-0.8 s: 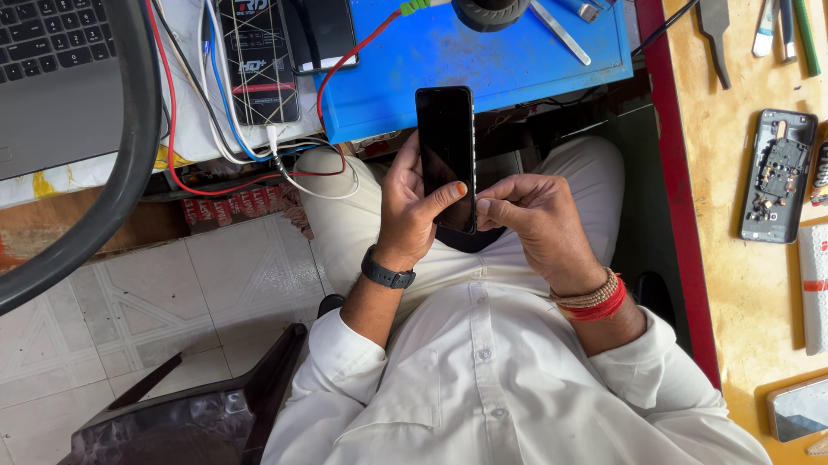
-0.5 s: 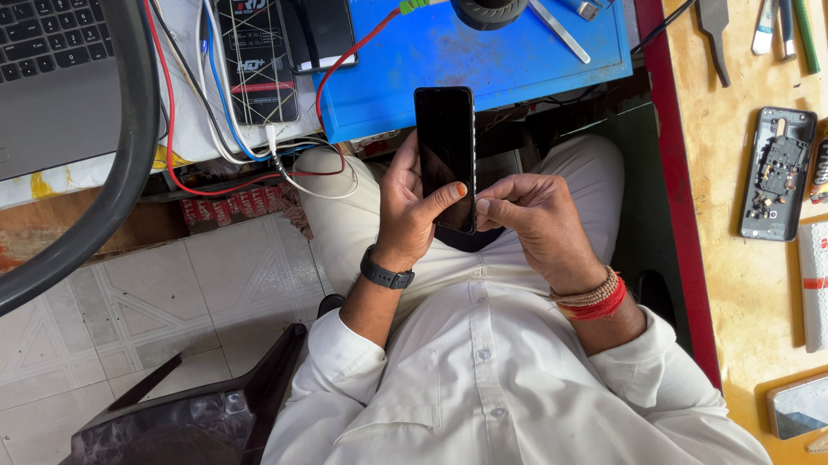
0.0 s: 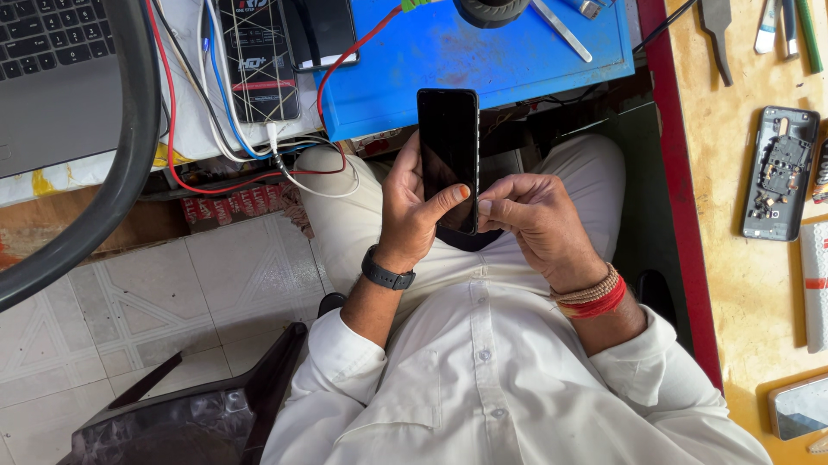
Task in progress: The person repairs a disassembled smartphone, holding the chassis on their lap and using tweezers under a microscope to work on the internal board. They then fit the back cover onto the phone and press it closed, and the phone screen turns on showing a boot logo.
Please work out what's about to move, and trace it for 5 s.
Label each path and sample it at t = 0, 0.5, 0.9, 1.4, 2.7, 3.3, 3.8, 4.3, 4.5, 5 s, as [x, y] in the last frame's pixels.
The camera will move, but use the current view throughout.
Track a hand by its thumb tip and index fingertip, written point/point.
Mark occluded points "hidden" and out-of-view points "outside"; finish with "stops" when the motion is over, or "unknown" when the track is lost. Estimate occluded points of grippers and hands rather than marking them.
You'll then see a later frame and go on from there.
black smartphone: [449, 160] [486, 166] [504, 180] [452, 148] [409, 185] [412, 190] stops
left hand: [468, 189]/[439, 120] [479, 204]/[459, 127] [462, 186]/[480, 114] [394, 140]/[374, 64] [418, 156]/[381, 83] [421, 161]/[384, 83] [423, 169]/[384, 83] stops
right hand: [488, 202]/[486, 203] [525, 195]/[537, 137] [521, 177]/[543, 164] [467, 163]/[489, 163] [433, 180]/[435, 179] [435, 186]/[437, 184] [436, 190]/[438, 188] stops

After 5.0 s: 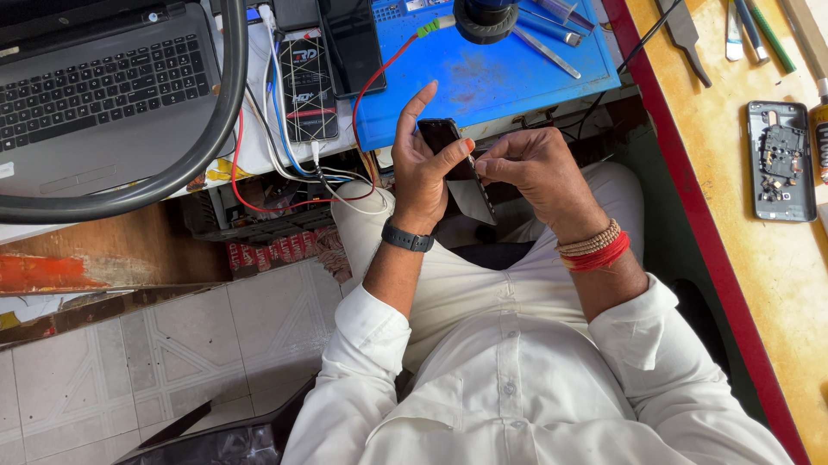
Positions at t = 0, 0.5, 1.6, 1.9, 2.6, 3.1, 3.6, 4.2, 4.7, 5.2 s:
black smartphone: [458, 171] [458, 171] [458, 170] [459, 171] [458, 171] [458, 173] [459, 173] [459, 174] [468, 176] [479, 183]
left hand: [471, 145]/[434, 86] [472, 145]/[435, 86] [473, 146]/[435, 84] [475, 146]/[437, 84] [477, 147]/[437, 82] [479, 151]/[439, 85] [481, 152]/[440, 87] [482, 153]/[441, 86] [491, 150]/[449, 92] [498, 146]/[464, 100]

